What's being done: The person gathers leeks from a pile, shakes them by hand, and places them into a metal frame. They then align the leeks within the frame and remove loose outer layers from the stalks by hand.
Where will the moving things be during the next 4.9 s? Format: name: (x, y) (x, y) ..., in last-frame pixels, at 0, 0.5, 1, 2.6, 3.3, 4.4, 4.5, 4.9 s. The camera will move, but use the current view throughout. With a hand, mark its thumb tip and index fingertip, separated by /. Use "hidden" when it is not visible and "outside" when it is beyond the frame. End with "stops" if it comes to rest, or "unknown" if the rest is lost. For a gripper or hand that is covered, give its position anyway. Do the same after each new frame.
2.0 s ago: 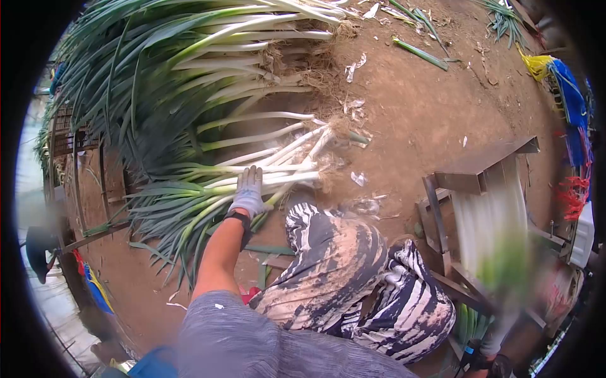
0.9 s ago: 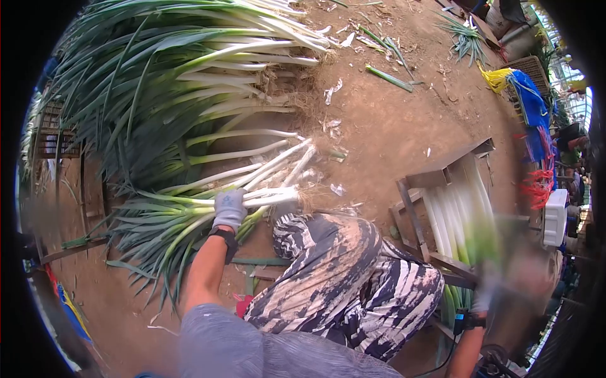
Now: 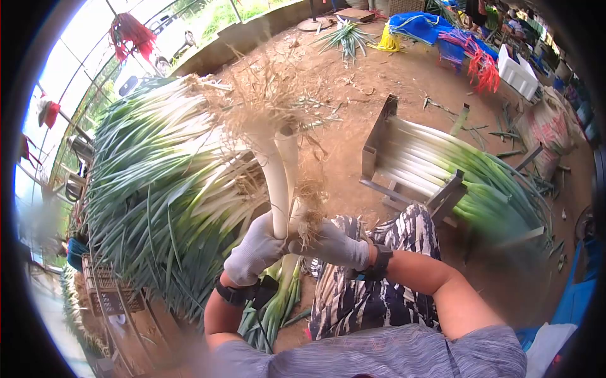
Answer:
bunch of leeks: (286, 232) (309, 240) (317, 220) (457, 158) (446, 147) hidden hidden hidden
single long leek: hidden hidden hidden hidden (445, 154) (457, 161) (457, 164) (465, 156)
left hand: (304, 234)/(303, 220) (324, 250)/(327, 228) (336, 209)/(328, 191) (393, 143)/(392, 134) (397, 136)/(400, 137) (303, 286)/(301, 287) (304, 284)/(301, 285) (307, 276)/(305, 276)
right hand: (294, 244)/(286, 234) (326, 204)/(329, 189) (299, 188)/(302, 132) (457, 165)/(462, 147) (455, 164)/(460, 144) (459, 171)/(461, 160) (460, 172)/(461, 162) (473, 165)/(469, 160)

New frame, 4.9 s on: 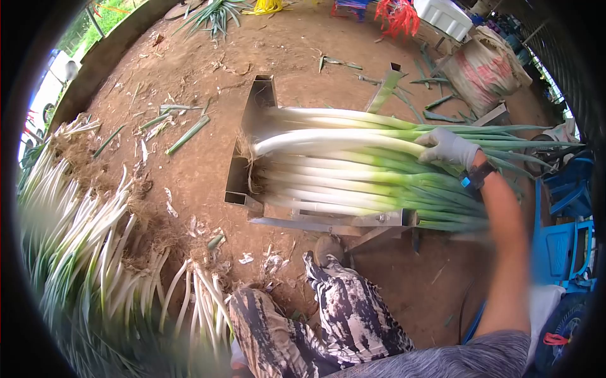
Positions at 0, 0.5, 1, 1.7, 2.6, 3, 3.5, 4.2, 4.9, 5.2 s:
single long leek: (405, 146) (408, 124) (378, 119) hidden hidden hidden hidden hidden hidden hidden
bunch of leeks: hidden hidden hidden (214, 342) (225, 340) (224, 338) (202, 354) outside hidden hidden
left hand: (249, 334)/(247, 331) (249, 329)/(248, 327) (250, 328)/(250, 327) (233, 325)/(204, 321) (253, 324)/(219, 315) (233, 324)/(222, 319) (213, 346)/(198, 341) outside outside outside
right hand: (422, 160)/(411, 149) (427, 141)/(417, 123) (369, 148)/(370, 121) (432, 174)/(425, 154) (424, 167)/(419, 166) (418, 167)/(418, 171) (412, 164)/(414, 163) outside unknown

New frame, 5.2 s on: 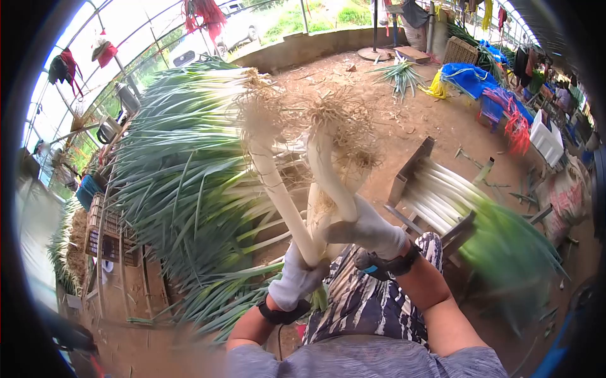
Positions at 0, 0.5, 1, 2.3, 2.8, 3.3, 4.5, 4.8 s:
bunch of leeks: (320, 241) (307, 242) (331, 242) (311, 147) (488, 104) (472, 210) (470, 199) (470, 199)
leek with curved stalk: hidden hidden hidden hidden hidden (473, 207) (481, 205) (481, 197)
left hand: (326, 258)/(319, 224) (311, 241)/(304, 212) (329, 267)/(333, 223) (191, 98)/(230, 53) (435, 87)/(454, 75) (416, 179)/(421, 182) (434, 210)/(438, 201) (420, 193)/(426, 182)
right hand: (322, 234)/(312, 194) (307, 234)/(309, 203) (348, 190)/(350, 168) (305, 169)/(332, 119) (536, 129)/(541, 111) (461, 236)/(467, 220) (501, 218)/(499, 204) (494, 212)/(492, 201)

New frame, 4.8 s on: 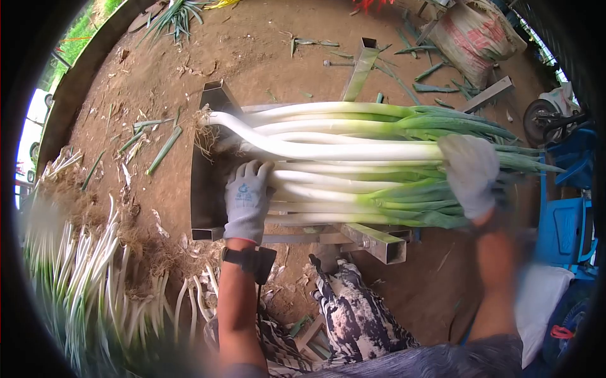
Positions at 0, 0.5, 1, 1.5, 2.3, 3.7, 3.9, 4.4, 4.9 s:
leek with curved stalk: (407, 151) (388, 133) (388, 133) (388, 133) hidden hidden hidden hidden hidden
bunch of leeks: hidden hidden hidden hidden hidden (239, 345) (232, 371) (251, 365) (242, 373)
left hand: (272, 188)/(268, 164) (289, 182)/(283, 157) (275, 185)/(267, 167) (299, 196)/(280, 163) (291, 206)/(271, 180) (237, 333)/(232, 329) (232, 365)/(226, 360) (257, 352)/(241, 351) (245, 362)/(235, 360)
right hand: (443, 162)/(434, 146) (406, 188)/(391, 177) (401, 164)/(402, 158) (374, 161)/(375, 158) (413, 205)/(411, 175) (414, 180)/(413, 161) (416, 175)/(416, 158) (422, 168)/(422, 156) (416, 179)/(416, 155)

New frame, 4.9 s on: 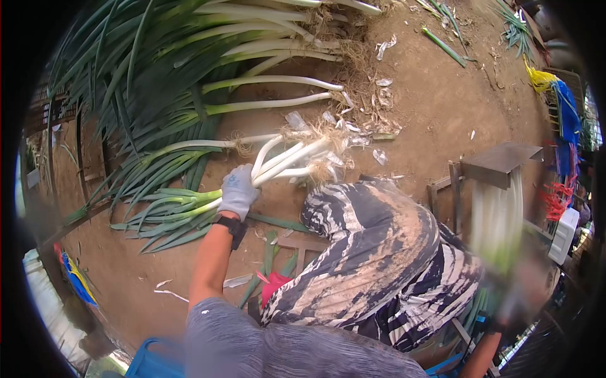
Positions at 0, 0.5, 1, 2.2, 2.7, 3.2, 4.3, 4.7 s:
bunch of leeks: (235, 191) (383, 261) (449, 362) hidden hidden (491, 254) (495, 248) (495, 248)
left hand: (258, 188)/(252, 174) (384, 299)/(406, 252) outside/(477, 312) unknown
right hand: (511, 273)/(514, 267) (436, 346)/(448, 286) unknown

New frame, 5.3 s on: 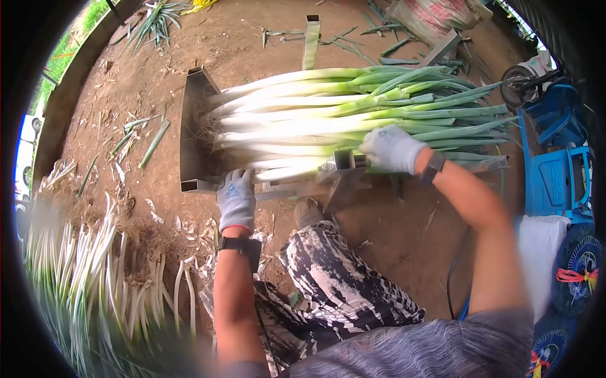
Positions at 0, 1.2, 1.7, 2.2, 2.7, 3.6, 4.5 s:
bunch of leeks: hidden (214, 352) (216, 349) (212, 337) (196, 333) (182, 340) hidden
left hand: (249, 185)/(250, 171) (253, 326)/(241, 325) (220, 339)/(217, 336) (217, 317)/(216, 315) (196, 310)/(190, 302) (188, 326)/(181, 323) unknown
right hand: (378, 157)/(364, 151) (367, 125)/(353, 106) (388, 102)/(377, 85) (373, 108)/(370, 105) (378, 102)/(377, 103) (375, 114)/(375, 108) outside

